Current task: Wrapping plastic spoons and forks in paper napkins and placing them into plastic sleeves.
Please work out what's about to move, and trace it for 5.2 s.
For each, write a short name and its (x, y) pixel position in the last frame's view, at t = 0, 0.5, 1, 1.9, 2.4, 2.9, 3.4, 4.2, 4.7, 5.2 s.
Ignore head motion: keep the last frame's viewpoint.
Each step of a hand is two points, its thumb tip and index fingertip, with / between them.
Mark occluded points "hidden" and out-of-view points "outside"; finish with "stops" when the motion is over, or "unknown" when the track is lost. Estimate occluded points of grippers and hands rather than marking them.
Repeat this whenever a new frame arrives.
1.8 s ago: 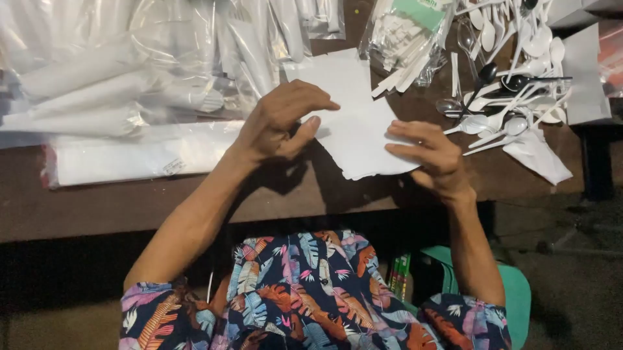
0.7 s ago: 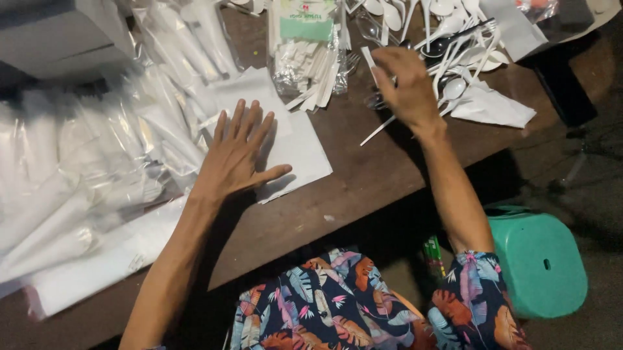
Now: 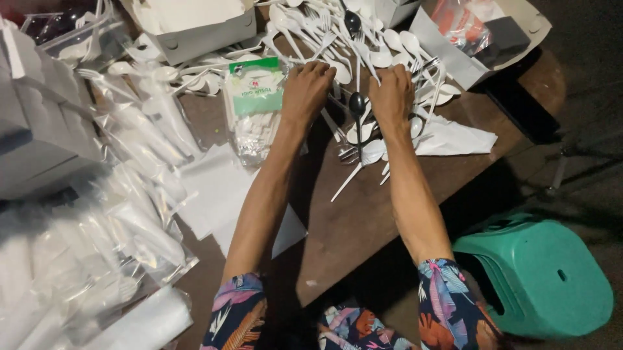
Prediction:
white paper napkin: (277, 231) (277, 231) (277, 231) (277, 231) (277, 231) (277, 231) (263, 228) (262, 231) (267, 227) (266, 227)
white plastic spoon: hidden (327, 50) (326, 21) (207, 214) (231, 232) (239, 236) (225, 234) (216, 232) (224, 230) (218, 235)
white plastic fork: (370, 64) (370, 54) (355, 43) (215, 215) (235, 233) (243, 236) (228, 235) (216, 232) (225, 229) (218, 235)
left hand: (321, 79)/(330, 71) (338, 80)/(346, 63) (320, 16)/(319, 11) (183, 202)/(178, 188) (215, 223)/(204, 213) (205, 222)/(200, 216) (209, 221)/(203, 217) (239, 236)/(195, 205) (238, 238)/(208, 207) (230, 250)/(221, 229)
right hand: (374, 78)/(378, 71) (374, 69)/(377, 57) (362, 69)/(366, 55) (242, 231)/(232, 222) (247, 245)/(253, 238) (252, 203)/(250, 191) (243, 235)/(233, 212) (241, 254)/(234, 235) (246, 241)/(252, 232) (250, 245)/(243, 237)

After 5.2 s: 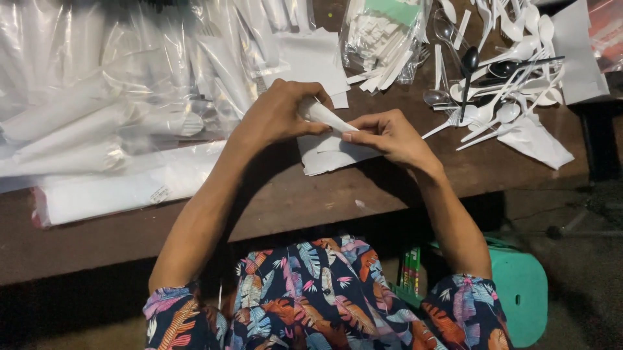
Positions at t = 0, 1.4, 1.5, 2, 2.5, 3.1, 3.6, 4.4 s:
white paper napkin: (334, 136) (341, 89) (340, 87) (345, 95) (336, 103) (343, 125) (347, 126) (336, 124)
white plastic spoon: (319, 113) (307, 71) (304, 69) (311, 81) (317, 83) (313, 95) (314, 108) hidden
white plastic fork: (319, 113) (309, 73) (306, 71) (313, 83) (318, 87) (313, 96) (314, 109) hidden
left hand: (324, 132)/(325, 108) (331, 77)/(325, 72) (332, 74)/(325, 69) (339, 80)/(332, 83) (345, 92)/(325, 81) (335, 112)/(319, 81) (336, 120)/(321, 100) (323, 121)/(319, 117)
right hand: (347, 136)/(339, 127) (360, 82)/(335, 102) (356, 96)/(341, 105) (368, 101)/(375, 80) (342, 112)/(343, 88) (335, 121)/(336, 99) (373, 137)/(374, 132) (350, 131)/(346, 125)

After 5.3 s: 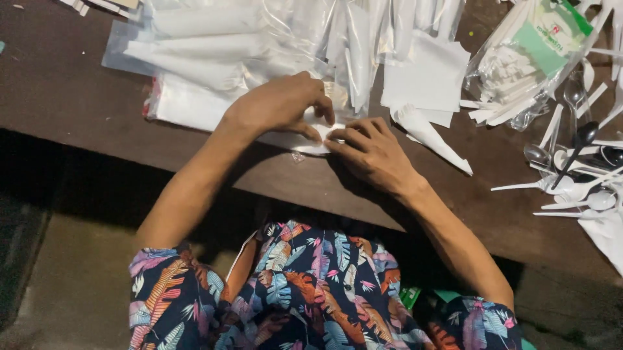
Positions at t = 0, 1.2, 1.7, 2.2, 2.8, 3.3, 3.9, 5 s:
white paper napkin: (431, 139) (431, 139) (431, 139) (431, 139) (431, 139) (431, 139) (448, 156) (620, 108)
clear plastic sleeve: (263, 122) (408, 143) (415, 144) (452, 125) (429, 129) (417, 116) (422, 116) (434, 124)
left hand: (317, 142)/(323, 125) (462, 140)/(475, 122) (462, 147)/(462, 128) (493, 115)/(459, 104) (458, 124)/(456, 107) (444, 98)/(450, 92) (435, 102)/(436, 98) (446, 116)/(448, 107)
right hand: (336, 150)/(328, 145) (487, 133)/(505, 123) (482, 138)/(494, 124) (517, 158)/(493, 146) (461, 155)/(482, 124) (457, 128)/(457, 115) (427, 145)/(448, 147) (598, 114)/(594, 103)

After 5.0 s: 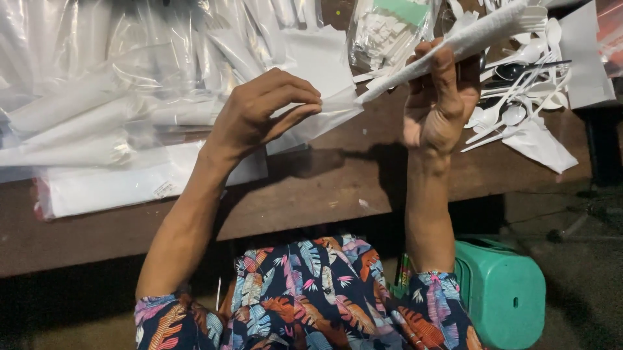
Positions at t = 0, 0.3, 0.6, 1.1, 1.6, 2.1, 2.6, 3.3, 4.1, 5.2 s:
white paper napkin: (450, 51) (420, 63) (408, 71) (427, 75) (412, 92) (382, 121) (399, 102) (423, 120) (399, 124) (360, 136)
white plastic fork: (521, 23) (469, 41) (457, 43) (449, 47) (433, 56) hidden hidden hidden hidden hidden
clear plastic sleeve: (311, 122) (318, 122) (326, 123) (334, 114) (336, 121) (342, 112) (355, 101) (341, 115) (341, 120) (332, 124)
left hand: (318, 111)/(315, 103) (327, 110)/(321, 98) (332, 111)/(317, 89) (357, 102)/(353, 46) (353, 104)/(358, 80) (376, 99)/(377, 65) (396, 90)/(396, 59) (388, 100)/(385, 68) (363, 122)/(357, 100) (360, 113)/(348, 114)
right hand: (441, 60)/(437, 50) (403, 79)/(398, 71) (394, 78)/(392, 71) (386, 71)/(382, 48) (422, 76)/(426, 43) (393, 84)/(400, 72) (410, 82)/(407, 80) (399, 83)/(396, 85) (380, 80)/(385, 74) (427, 50)/(431, 44)

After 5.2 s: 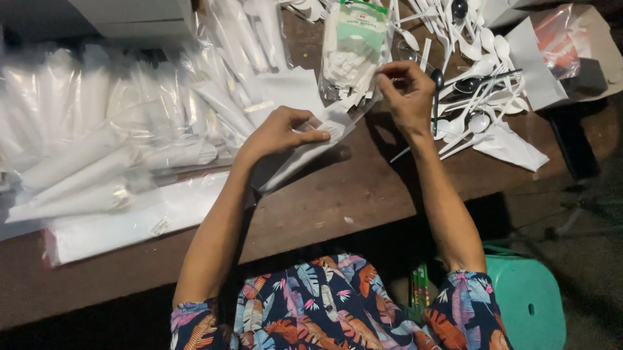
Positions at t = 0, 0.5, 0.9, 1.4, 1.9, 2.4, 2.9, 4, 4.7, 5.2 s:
white paper napkin: (304, 154) (299, 155) (301, 156) (304, 153) (316, 155) (316, 160) (345, 134) (355, 110) (329, 58) (259, 41)
clear plastic sleeve: (307, 149) (292, 153) (286, 155) (281, 155) (285, 155) (277, 166) (317, 135) (334, 107) (303, 65) (245, 39)
paper-wrapped toothpick: (370, 89) (379, 70) (382, 68) (356, 94) (333, 108) hidden hidden hidden hidden hidden
left hand: (329, 136)/(320, 139) (328, 137)/(319, 137) (328, 137)/(322, 136) (331, 130)/(326, 128) (333, 124)/(329, 121) (336, 128)/(333, 122) (345, 143)/(347, 114) (352, 146)/(353, 125) (337, 136)/(319, 127) (318, 141)/(320, 140)
right hand: (380, 76)/(383, 71) (389, 65)/(395, 54) (403, 59)/(409, 52) (376, 80)/(379, 75) (354, 70)/(332, 97) (331, 88)/(315, 110) (374, 88)/(373, 90) (371, 80)/(378, 71) (336, 69)/(336, 74) (268, 43)/(285, 41)

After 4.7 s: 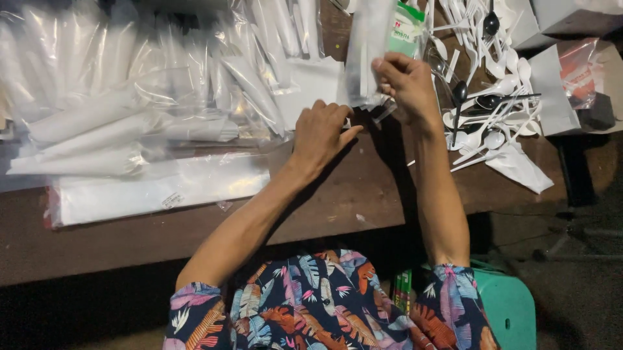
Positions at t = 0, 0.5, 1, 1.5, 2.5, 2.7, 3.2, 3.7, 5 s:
white paper napkin: (370, 51) (295, 22) (308, 27) (308, 27) hidden hidden hidden hidden hidden
clear plastic sleeve: (370, 49) (295, 15) (325, 38) (325, 38) (325, 38) (325, 38) hidden hidden hidden
white paper napkin: (313, 86) (313, 86) (313, 86) (338, 90) (349, 162) (348, 161) (343, 180) stops
left hand: (361, 131)/(345, 119) (338, 134)/(339, 133) (337, 120)/(330, 114) (346, 97)/(334, 101) (348, 98)/(336, 99) (342, 103)/(334, 102) (325, 115)/(326, 109) (350, 117)/(350, 111) (440, 69)/(442, 70)
right hand: (374, 62)/(373, 68) (302, 26)/(321, 26) (353, 115)/(348, 104) (356, 106)/(353, 101) (390, 193)/(374, 186) (373, 178)/(373, 153) (347, 209)/(350, 163) (430, 153)/(435, 137) (495, 104)/(497, 95)

